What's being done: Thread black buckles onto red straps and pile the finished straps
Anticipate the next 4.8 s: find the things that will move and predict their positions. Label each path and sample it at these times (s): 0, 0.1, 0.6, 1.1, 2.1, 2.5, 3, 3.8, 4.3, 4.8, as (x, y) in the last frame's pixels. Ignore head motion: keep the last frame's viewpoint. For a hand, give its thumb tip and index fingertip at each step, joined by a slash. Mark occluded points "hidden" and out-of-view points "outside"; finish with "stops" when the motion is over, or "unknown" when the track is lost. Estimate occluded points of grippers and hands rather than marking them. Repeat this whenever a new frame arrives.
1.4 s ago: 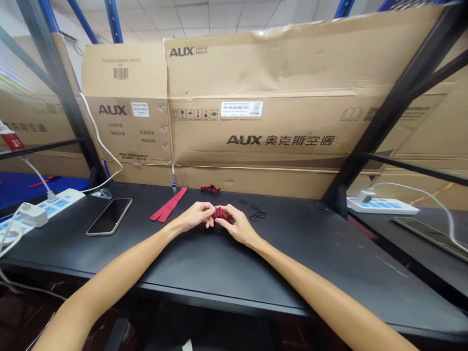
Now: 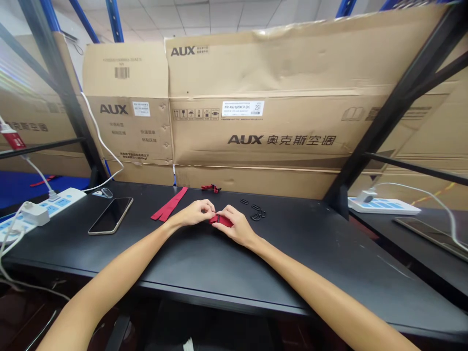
red strap with black buckles: (221, 219) (220, 220) (217, 223) (217, 224) (216, 222) (214, 217) (214, 217) (218, 225) (216, 193) (216, 193)
left hand: (214, 215)/(210, 220) (214, 216)/(209, 221) (216, 218)/(209, 223) (218, 217)/(213, 223) (220, 219)/(212, 222) (219, 214)/(215, 216) (223, 229)/(219, 216) (220, 222)/(214, 226) (213, 219)/(211, 205) (213, 219)/(211, 204)
right hand: (216, 224)/(215, 216) (215, 224)/(214, 216) (213, 227)/(215, 221) (213, 226)/(217, 221) (212, 225)/(215, 220) (220, 213)/(220, 219) (219, 218)/(220, 223) (224, 210)/(224, 211) (221, 222)/(223, 208) (221, 222)/(224, 208)

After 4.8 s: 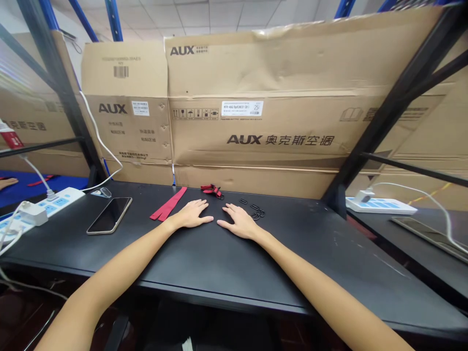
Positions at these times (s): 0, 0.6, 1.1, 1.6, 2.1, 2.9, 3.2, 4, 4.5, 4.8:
red strap: (173, 205) (173, 205) (204, 206) (202, 213) (196, 222) (206, 217) (206, 218) (207, 217) (208, 209) (198, 214)
black plastic buckle: (255, 216) (255, 216) (255, 216) (242, 215) (229, 214) (224, 212) (225, 209) (221, 211) (223, 209) (199, 221)
left hand: (212, 218)/(210, 204) (210, 212)/(199, 201) (207, 214)/(211, 212) (211, 220)/(213, 216) (214, 222)/(214, 216) (216, 216)/(214, 221) (217, 216)/(216, 220) (217, 213)/(217, 218) (208, 211)/(209, 212) (194, 199)/(203, 198)
right hand: (220, 221)/(222, 208) (220, 222)/(222, 209) (219, 219)/(227, 210) (226, 216)/(227, 210) (227, 216)/(224, 209) (224, 211)/(223, 210) (225, 209)/(225, 208) (224, 208)/(220, 205) (226, 207)/(225, 208) (218, 219)/(216, 212)

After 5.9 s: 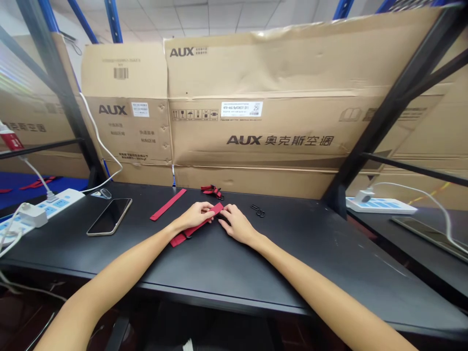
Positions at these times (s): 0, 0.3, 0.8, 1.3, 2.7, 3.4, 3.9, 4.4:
red strap: (199, 224) (199, 225) (199, 225) (197, 227) (203, 233) (204, 237) (202, 237) (207, 226)
black plastic buckle: (186, 234) (187, 235) (186, 236) (185, 237) (197, 241) (201, 244) (198, 243) (195, 240)
left hand: (215, 213)/(218, 212) (213, 214)/(215, 213) (215, 212)/(215, 214) (214, 216)/(217, 217) (219, 217)/(217, 220) (219, 217)/(215, 218) (224, 226)/(220, 214) (220, 222)/(216, 214)
right hand: (219, 220)/(216, 214) (221, 221)/(219, 218) (221, 220)/(222, 218) (229, 207)/(225, 204) (220, 216)/(220, 216) (221, 217)/(219, 216) (222, 216)/(220, 212) (227, 209)/(226, 207)

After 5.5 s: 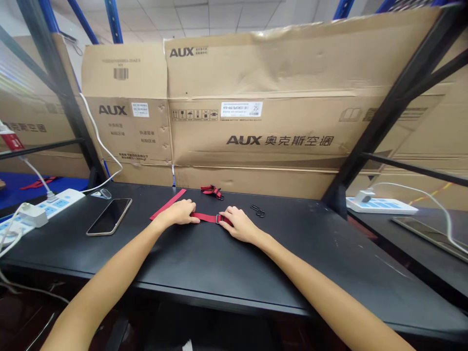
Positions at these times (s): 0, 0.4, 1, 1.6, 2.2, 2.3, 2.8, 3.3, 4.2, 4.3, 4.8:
red strap: (208, 217) (208, 217) (213, 209) (214, 212) (215, 216) (216, 217) (220, 213) (219, 216) (217, 213) (217, 213) (218, 220)
black plastic buckle: (218, 219) (220, 218) (222, 209) (219, 211) (218, 215) (218, 216) (221, 213) hidden hidden hidden hidden
left hand: (200, 220)/(194, 213) (199, 222)/(194, 211) (209, 199)/(210, 205) (213, 210)/(209, 219) (216, 214)/(210, 222) (217, 214)/(211, 221) (216, 209)/(214, 215) (220, 218)/(220, 211) (212, 202)/(210, 212) (213, 206)/(211, 214) (213, 218)/(208, 226)
right hand: (220, 222)/(218, 215) (220, 222)/(220, 217) (224, 213)/(220, 207) (219, 217)/(214, 209) (219, 222)/(214, 213) (218, 221)/(214, 214) (218, 218)/(216, 216) (218, 219)/(216, 218) (217, 218)/(216, 213) (218, 217)/(215, 212) (214, 225)/(212, 216)

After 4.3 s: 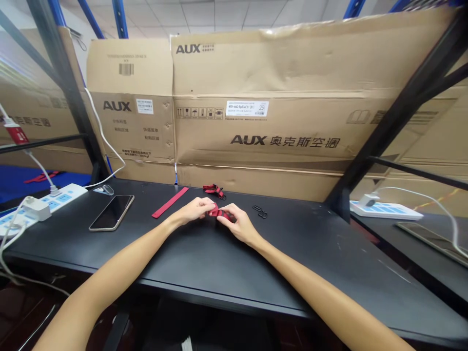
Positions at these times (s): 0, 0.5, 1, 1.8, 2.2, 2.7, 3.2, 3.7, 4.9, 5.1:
red strap: (219, 213) (221, 220) (222, 217) (218, 213) (219, 225) (219, 197) stops
red strap: (170, 203) (170, 203) (170, 203) (170, 203) (170, 203) (170, 203) (170, 203) (170, 203) (191, 209) (192, 212)
left hand: (216, 205)/(213, 213) (216, 218)/(211, 225) (220, 215)/(216, 223) (223, 219)/(222, 212) (221, 225)/(214, 229) (215, 221)/(213, 205) (215, 221)/(213, 205) (215, 221)/(213, 205) (192, 211)/(194, 212) (194, 211)/(199, 210)
right hand: (220, 217)/(218, 212) (216, 224)/(215, 216) (217, 220)/(216, 210) (225, 210)/(226, 216) (225, 210)/(224, 211) (223, 221)/(228, 207) unknown

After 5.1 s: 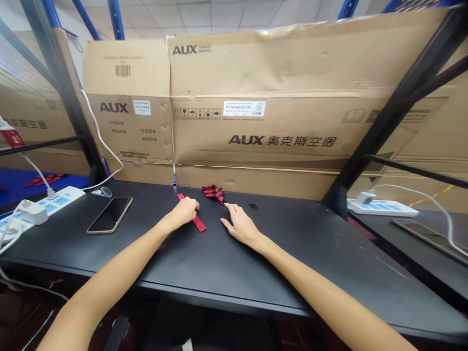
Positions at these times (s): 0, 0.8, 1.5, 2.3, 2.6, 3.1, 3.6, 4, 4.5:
red strap: (192, 213) (190, 214) (193, 230) (200, 225) (200, 226) (205, 211) (194, 224) stops
black plastic buckle: hidden (233, 215) (222, 214) (218, 217) (219, 214) (209, 218) (189, 229) stops
black plastic buckle: (254, 206) (254, 206) (254, 206) (254, 206) (254, 206) (254, 206) (234, 213) (222, 218) (225, 215)
left hand: (194, 211)/(199, 211) (199, 228)/(203, 222) (217, 214)/(213, 222) (216, 218)/(213, 225) (217, 217)/(216, 223) (198, 202)/(203, 201) (211, 209)/(211, 208) (215, 215)/(216, 215) (215, 214)/(216, 216)
right hand: (223, 219)/(224, 203) (231, 215)/(234, 215) (222, 214)/(226, 215) (220, 217)/(220, 219) (222, 214)/(221, 218) (216, 230)/(209, 227) (241, 208)/(245, 208) (223, 220)/(216, 216) (226, 218)/(225, 216)

